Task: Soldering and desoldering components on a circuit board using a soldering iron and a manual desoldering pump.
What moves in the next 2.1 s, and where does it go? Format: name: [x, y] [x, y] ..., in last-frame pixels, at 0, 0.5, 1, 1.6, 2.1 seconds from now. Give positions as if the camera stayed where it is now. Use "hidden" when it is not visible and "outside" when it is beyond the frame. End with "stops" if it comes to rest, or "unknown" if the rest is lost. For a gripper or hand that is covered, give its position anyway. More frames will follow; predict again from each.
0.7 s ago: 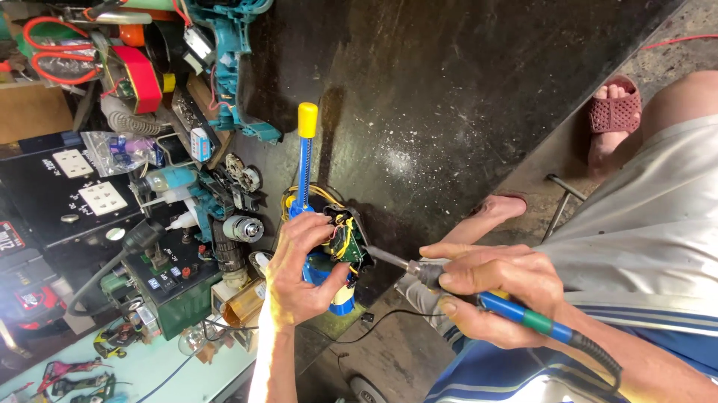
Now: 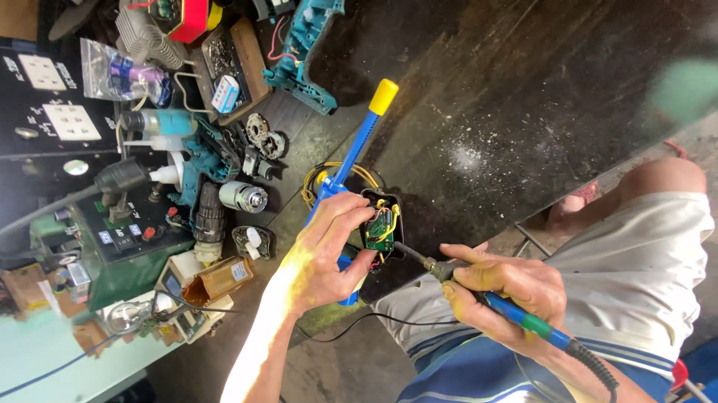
blue-handled soldering iron: [494, 300] [484, 299] stops

